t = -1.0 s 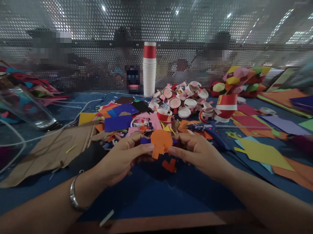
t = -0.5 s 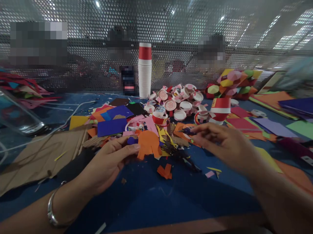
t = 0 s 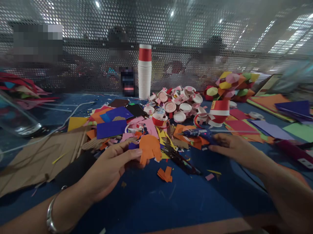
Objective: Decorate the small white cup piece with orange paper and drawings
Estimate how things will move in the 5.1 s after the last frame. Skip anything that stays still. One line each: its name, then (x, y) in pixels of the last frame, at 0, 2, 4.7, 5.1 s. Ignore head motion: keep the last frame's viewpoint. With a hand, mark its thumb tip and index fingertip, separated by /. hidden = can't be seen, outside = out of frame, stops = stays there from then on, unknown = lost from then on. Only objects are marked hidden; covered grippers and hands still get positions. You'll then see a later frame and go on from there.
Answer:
white cup piece with orange paper: (149, 148) (148, 157) (145, 149) (146, 150)
blue hot glue gun: (204, 135) (192, 145) hidden (190, 145)
left hand: (144, 150)/(142, 149) (144, 149)/(140, 154) (139, 143)/(141, 144) (141, 144)/(142, 148)
right hand: (206, 146)/(210, 145) (184, 155)/(197, 169) unknown

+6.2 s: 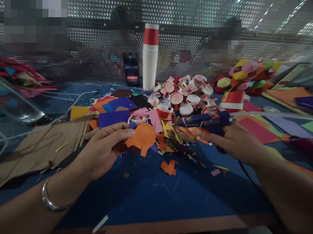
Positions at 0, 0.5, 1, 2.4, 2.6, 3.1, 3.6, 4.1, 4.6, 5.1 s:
white cup piece with orange paper: (144, 136) (147, 140) (151, 143) (158, 171) (158, 175) (158, 182) (158, 179) stops
blue hot glue gun: (209, 122) (208, 126) (214, 137) stops
small orange paper strip: hidden hidden (168, 166) (166, 163) (165, 167) (164, 172) (165, 168) (165, 169) (166, 164) (166, 167)
left hand: (138, 131)/(133, 133) (139, 133)/(137, 134) (144, 136)/(146, 137) (160, 159)/(154, 166) (160, 162)/(154, 169) (161, 168)/(156, 172) (161, 167)/(156, 174) (161, 167)/(156, 173) stops
right hand: (198, 133)/(214, 144) (206, 129)/(221, 137) (173, 165)/(167, 164) (165, 169)/(169, 161) (165, 173)/(167, 162) (165, 181)/(167, 170) (166, 174)/(165, 166) (166, 169)/(165, 164) (166, 167)/(164, 159) (165, 170)/(162, 159)

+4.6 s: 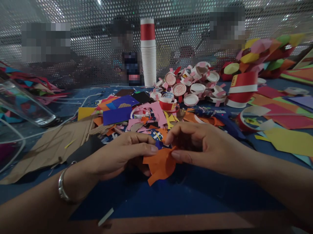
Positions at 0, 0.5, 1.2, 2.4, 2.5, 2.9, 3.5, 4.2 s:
white cup piece with orange paper: (163, 164) (164, 166) (162, 159) (149, 129) (149, 130) (151, 131) (157, 140) (161, 149)
small orange paper strip: (170, 152) (170, 155) (170, 145) (147, 116) (148, 117) (150, 118) (157, 127) (164, 135)
small orange paper strip: hidden hidden hidden (173, 160) (173, 161) (172, 158) (171, 142) (170, 145)
left hand: (162, 151)/(158, 157) (163, 153)/(158, 159) (158, 149)/(156, 152) (136, 127)/(140, 129) (139, 128)/(142, 131) (144, 130)/(148, 127) (150, 135)/(146, 140) (155, 144)/(153, 145)
right hand: (170, 154)/(167, 147) (169, 158)/(165, 147) (169, 151)/(168, 139) (174, 160)/(176, 159) (174, 160)/(177, 160) (175, 158)/(179, 161) (172, 142)/(178, 142) (171, 145)/(174, 143)

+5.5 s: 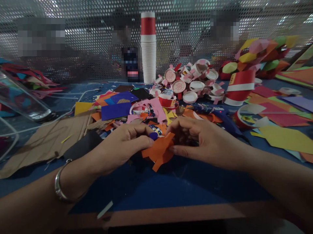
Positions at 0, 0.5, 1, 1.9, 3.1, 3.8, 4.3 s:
white cup piece with orange paper: (162, 150) (157, 134) (158, 131) (157, 132) (156, 153) (157, 169) (157, 169)
small orange paper strip: (169, 138) (155, 120) hidden hidden hidden hidden hidden
small orange paper strip: (171, 149) (169, 127) hidden hidden hidden hidden hidden
left hand: (156, 142)/(156, 145) (147, 133)/(152, 127) (147, 139)/(148, 132) (155, 133)/(158, 128) (159, 151)/(155, 135) (140, 126)/(137, 125) (122, 107)/(117, 111)
right hand: (169, 151)/(168, 138) (171, 136)/(172, 126) (170, 149)/(169, 136) (169, 128)/(176, 141) (176, 126)/(185, 139) (187, 133)/(186, 134) (192, 132)/(187, 136)

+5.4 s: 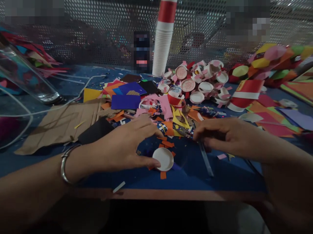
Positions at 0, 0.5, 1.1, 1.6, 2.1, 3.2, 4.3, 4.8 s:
pen with clear barrel: (205, 158) (214, 132) (201, 162) (194, 162) (192, 162) (189, 164) (192, 164) (191, 164)
left hand: (162, 168)/(162, 141) (165, 180)/(164, 147) (164, 176)/(167, 151) (163, 173)/(167, 151) (164, 175)/(167, 151) stops
right hand: (204, 140)/(194, 142) (206, 123)/(204, 116) (180, 155)/(177, 161) (181, 158)/(173, 159) (177, 158)/(169, 157) (181, 161)/(169, 161) (184, 159)/(176, 161) (185, 159)/(175, 161)

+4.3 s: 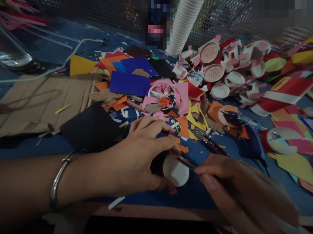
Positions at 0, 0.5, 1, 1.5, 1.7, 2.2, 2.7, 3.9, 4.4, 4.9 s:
pen with clear barrel: (225, 189) (225, 190) (225, 191) (227, 195) (227, 196) (238, 184) (238, 187) (241, 191) (237, 190) (237, 190)
right hand: (208, 175)/(200, 179) (209, 176)/(199, 179) (211, 176)/(200, 184) (213, 181)/(206, 194) (215, 181)/(206, 193) (208, 171)/(204, 175) (203, 174)/(203, 180) (208, 175)/(210, 188) (203, 174)/(204, 185) (204, 174)/(204, 183)

